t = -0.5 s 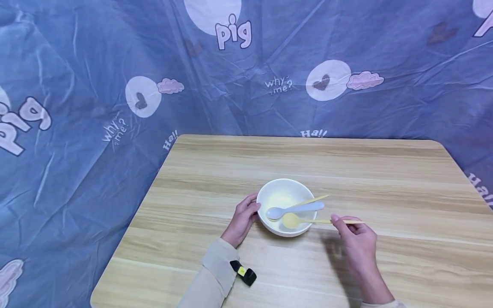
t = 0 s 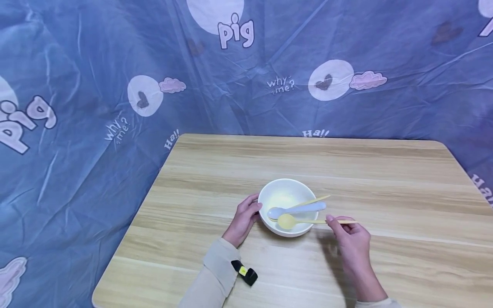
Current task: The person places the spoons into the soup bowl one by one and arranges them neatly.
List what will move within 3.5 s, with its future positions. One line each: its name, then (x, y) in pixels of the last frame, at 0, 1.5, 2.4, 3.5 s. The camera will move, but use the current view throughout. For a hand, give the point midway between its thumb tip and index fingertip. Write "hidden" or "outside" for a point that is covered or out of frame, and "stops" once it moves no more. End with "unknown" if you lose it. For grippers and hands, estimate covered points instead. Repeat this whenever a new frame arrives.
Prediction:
yellow long-handled spoon: (310, 222) (298, 220) (297, 217) hidden
right hand: (337, 220) (319, 221) (320, 220) unknown

